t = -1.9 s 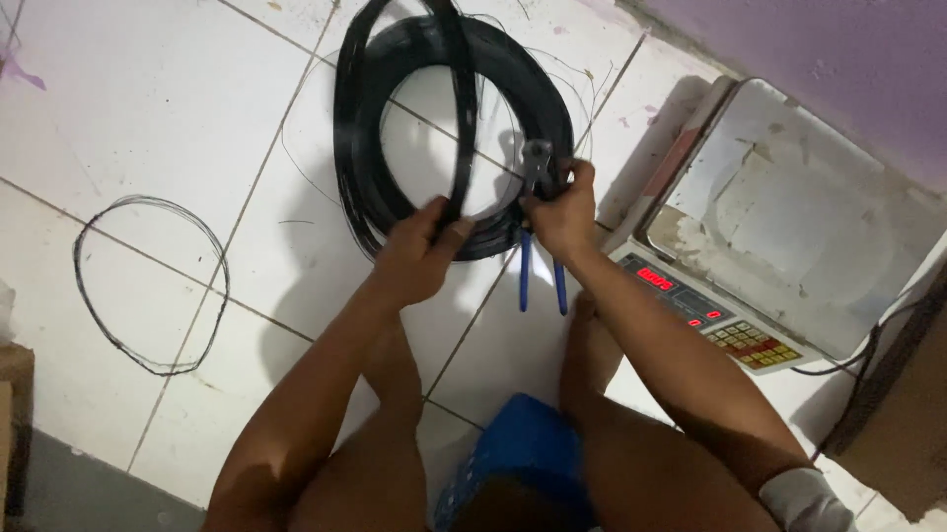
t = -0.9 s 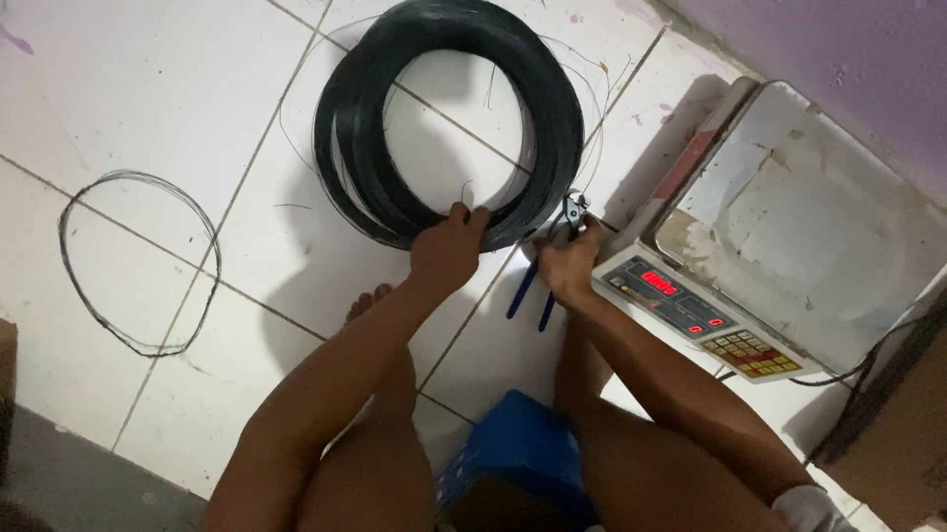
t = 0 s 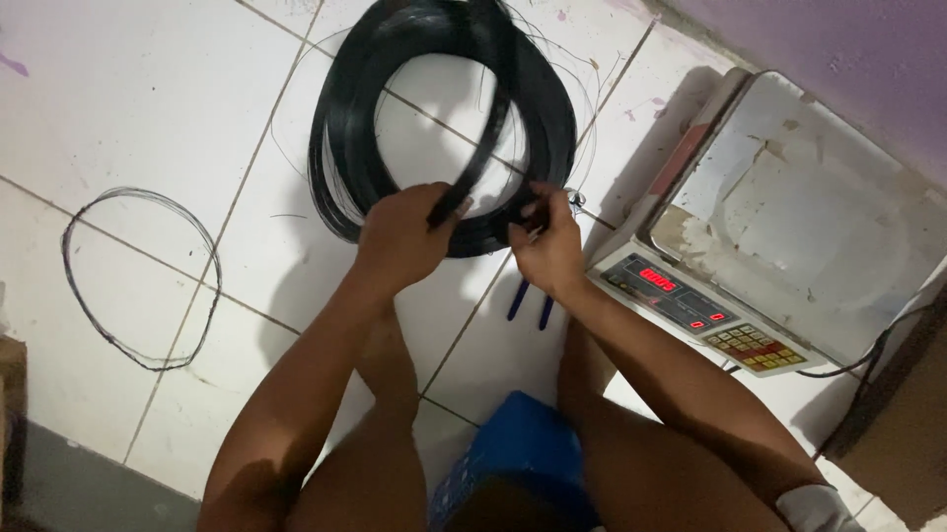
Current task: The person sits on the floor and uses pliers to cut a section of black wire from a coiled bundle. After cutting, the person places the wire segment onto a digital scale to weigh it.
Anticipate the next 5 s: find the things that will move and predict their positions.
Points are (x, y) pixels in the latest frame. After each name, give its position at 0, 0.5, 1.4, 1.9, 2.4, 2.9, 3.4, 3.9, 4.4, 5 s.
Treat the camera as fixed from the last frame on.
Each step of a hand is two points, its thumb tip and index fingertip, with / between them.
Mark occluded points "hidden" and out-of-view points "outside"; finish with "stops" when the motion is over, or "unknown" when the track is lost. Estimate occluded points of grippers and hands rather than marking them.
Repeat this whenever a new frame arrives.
smaller coil of black wire: (414, 118) (380, 168) (337, 276) (380, 147) (445, 132) (466, 125) (457, 132) (420, 124) (433, 114) (450, 115)
left hand: (461, 211)/(460, 210) (443, 244)/(439, 279) (448, 351)/(428, 318) (454, 263)/(458, 257) (451, 250)/(461, 242) (482, 259)/(480, 242) (482, 300)/(478, 269) (474, 291)/(456, 265) (475, 280)/(457, 257) (472, 264)/(453, 261)
right hand: (514, 227)/(533, 188) (469, 198)/(476, 154) (419, 257)/(424, 258) (483, 183)/(488, 228) (532, 152)/(532, 184) (546, 156)/(543, 205) (550, 152)/(548, 204) (520, 173)/(528, 224) (528, 167)/(530, 218) (526, 178)/(534, 208)

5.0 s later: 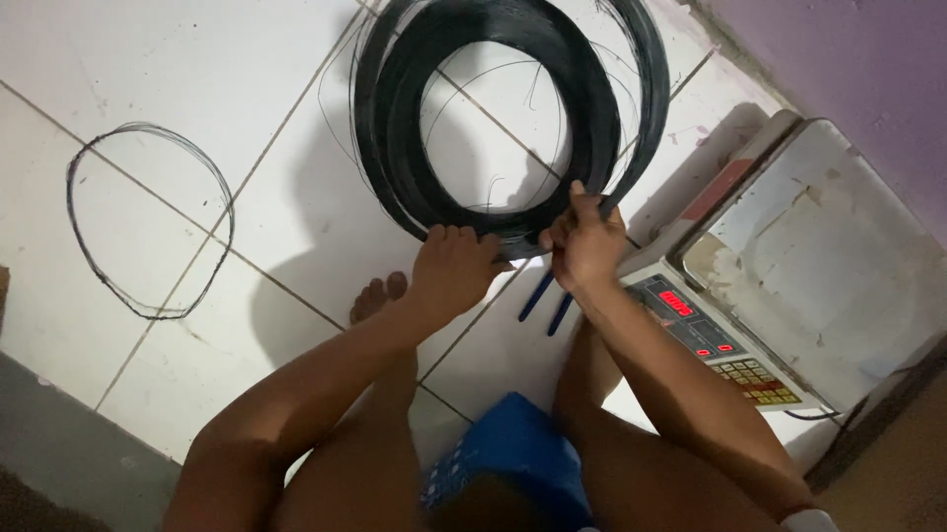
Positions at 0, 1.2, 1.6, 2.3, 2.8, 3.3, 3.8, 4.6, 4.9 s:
smaller coil of black wire: (509, 106) (491, 125) (492, 125) (489, 131) (492, 127) (482, 126) (475, 134) (480, 132) (495, 117)
blue-handled cutting pliers: (573, 263) (573, 263) (574, 263) (591, 235) (577, 255) (580, 173) (583, 215) (573, 225) (610, 186)
left hand: (502, 259)/(482, 254) (502, 259)/(484, 257) (510, 256)/(490, 248) (506, 256)/(489, 252) (510, 254)/(492, 251) (485, 258)/(475, 252) (495, 267)/(484, 278) (504, 266)/(505, 250) (530, 248)/(530, 219)
right hand: (575, 183)/(579, 214) (566, 231)/(571, 221) (536, 273)/(584, 237) (583, 229)/(589, 225) (568, 258)/(579, 241) (591, 196)/(589, 178) (580, 216)/(589, 204) (527, 204)/(557, 192) (569, 186)/(591, 166)

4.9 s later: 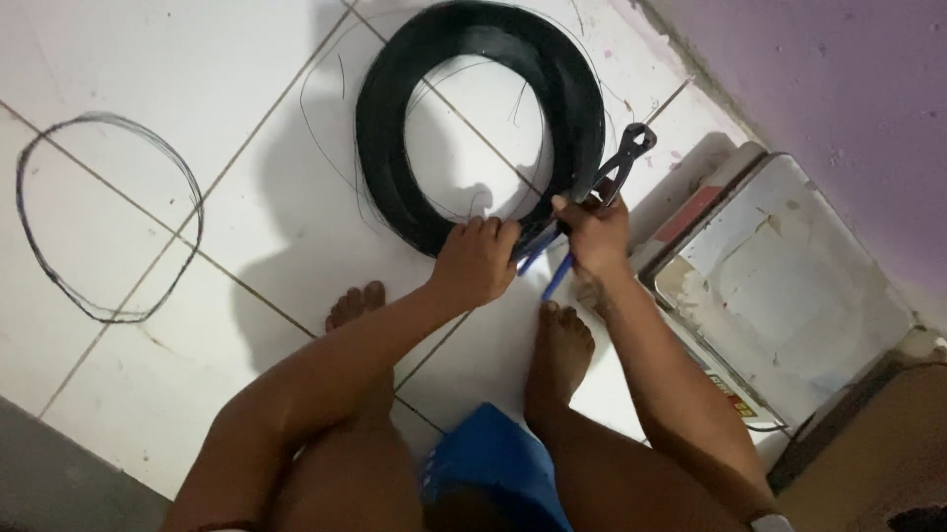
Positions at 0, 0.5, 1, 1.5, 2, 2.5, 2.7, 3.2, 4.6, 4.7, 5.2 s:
smaller coil of black wire: (481, 130) (507, 139) (518, 125) (505, 131) (506, 141) (517, 130) (521, 103) (495, 74) (508, 99) (488, 92) (425, 99)
blue-handled cutting pliers: (592, 204) (628, 203) (643, 187) (617, 194) (631, 191) (603, 175) (578, 175) (521, 237) (551, 227) (550, 236) (512, 227)
left hand: (512, 260)/(513, 232) (478, 250)/(479, 238) (465, 240)/(471, 233) (466, 245)/(470, 237) (492, 258)/(508, 243) (513, 258)/(520, 232) (504, 223)/(499, 204) (466, 175)/(460, 164) (477, 191)/(475, 173) (456, 171)/(453, 163) (396, 184)/(391, 164)
right hand: (551, 202)/(573, 182) (583, 197)/(610, 184) (570, 190)/(596, 166) (570, 201)/(601, 181) (580, 198)/(605, 170) (580, 154)/(588, 144) (559, 169)/(565, 145) (505, 256)/(500, 209) (545, 235)/(543, 213) (539, 238)/(555, 219) (533, 193)/(579, 114)

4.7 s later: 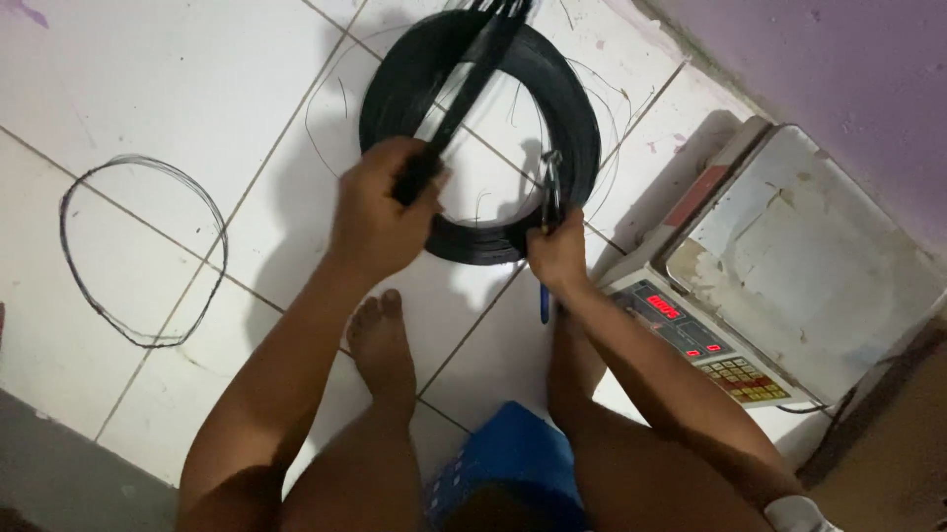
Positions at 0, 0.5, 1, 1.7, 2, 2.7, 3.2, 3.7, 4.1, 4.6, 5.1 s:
smaller coil of black wire: (462, 92) (396, 103) (330, 272) (354, 282) (359, 263) (395, 200) (370, 278) (359, 313) (382, 306) (372, 310) (346, 358)
blue-handled cutting pliers: (550, 229) (510, 227) stops
left hand: (439, 170)/(436, 162) (378, 186)/(372, 167) (266, 333)/(266, 333) (289, 392)/(268, 374) (301, 384)/(218, 255) (232, 217)/(228, 220) (331, 270)/(328, 259) (321, 279)/(310, 287) (355, 280)/(346, 245) (345, 271)/(332, 268) (331, 298)/(317, 357)
right hand: (540, 232)/(555, 212) (520, 185)/(555, 104) (496, 126)/(533, 140) (412, 70)/(539, 136) (398, 73)/(514, 136) (514, 63)/(585, 133) (452, 201)/(470, 183) (498, 247)/(433, 202) (475, 257)/(469, 244) (495, 264)/(449, 205) (424, 322)/(423, 248)

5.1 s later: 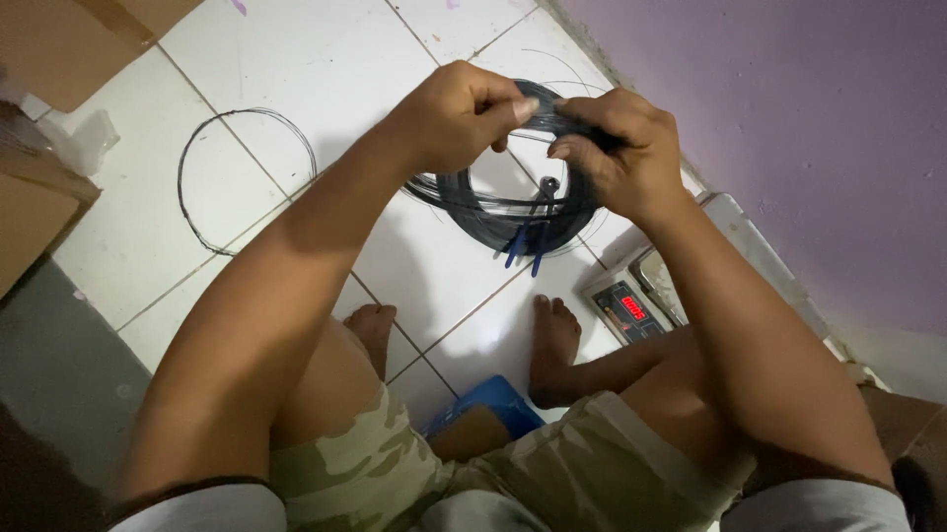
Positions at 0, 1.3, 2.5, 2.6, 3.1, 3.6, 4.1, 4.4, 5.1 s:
smaller coil of black wire: (506, 160) (503, 191) (511, 181) (515, 181) (505, 185) (509, 181) (533, 156) (534, 165) (527, 166)
left hand: (532, 105)/(500, 148) (506, 206)/(567, 133) (555, 165)/(559, 148) (558, 172)/(552, 163) (549, 173)/(554, 163) (557, 156)/(558, 145) (496, 109)/(484, 109) (505, 165)/(491, 138) (490, 125)/(467, 146)
right hand: (552, 148)/(563, 110) (580, 151)/(570, 139) (556, 172)/(558, 154) (556, 173)/(554, 154) (558, 170)/(558, 153) (565, 162)/(563, 148) (591, 165)/(608, 122) (621, 155)/(603, 128) (587, 166)/(597, 137)

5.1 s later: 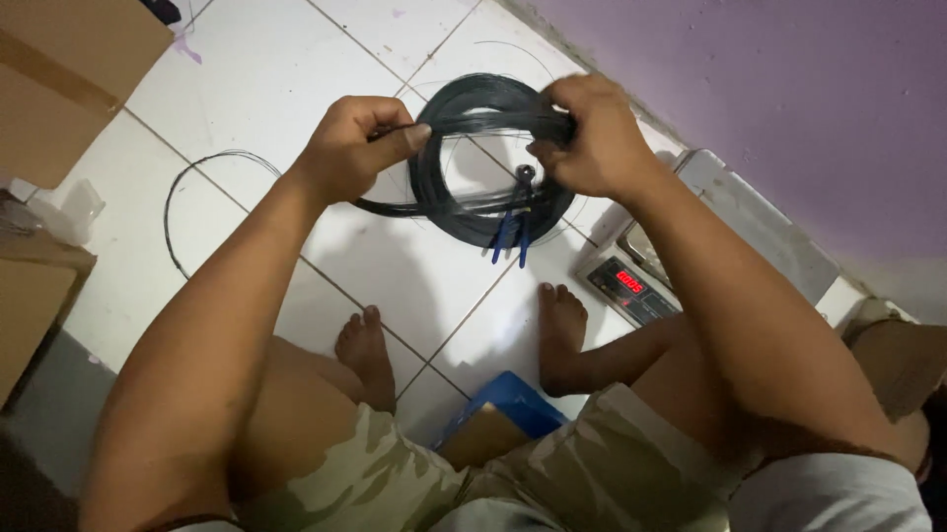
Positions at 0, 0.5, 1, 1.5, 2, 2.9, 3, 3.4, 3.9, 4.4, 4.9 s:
smaller coil of black wire: (476, 163) (478, 161) (474, 163) (465, 149) (470, 145) (461, 185) (465, 193) (477, 183) (447, 194) (423, 192) (425, 185)
left hand: (426, 130)/(409, 155) (422, 114)/(405, 136) (457, 152)/(455, 144) (435, 117)/(432, 114) (422, 101)/(413, 110) (465, 175)/(446, 179) (494, 170)/(481, 164) (476, 165)/(456, 168) (496, 156)/(465, 172) (426, 116)/(421, 135) (433, 144)/(435, 169)
right hand: (540, 151)/(544, 121) (562, 123)/(545, 74) (524, 148)/(526, 107) (525, 126)/(560, 108) (519, 98)/(562, 100) (526, 162)/(520, 154) (503, 166)/(502, 161) (512, 185)/(510, 166) (502, 162)/(503, 150) (464, 171)/(448, 136) (473, 166)/(481, 143)

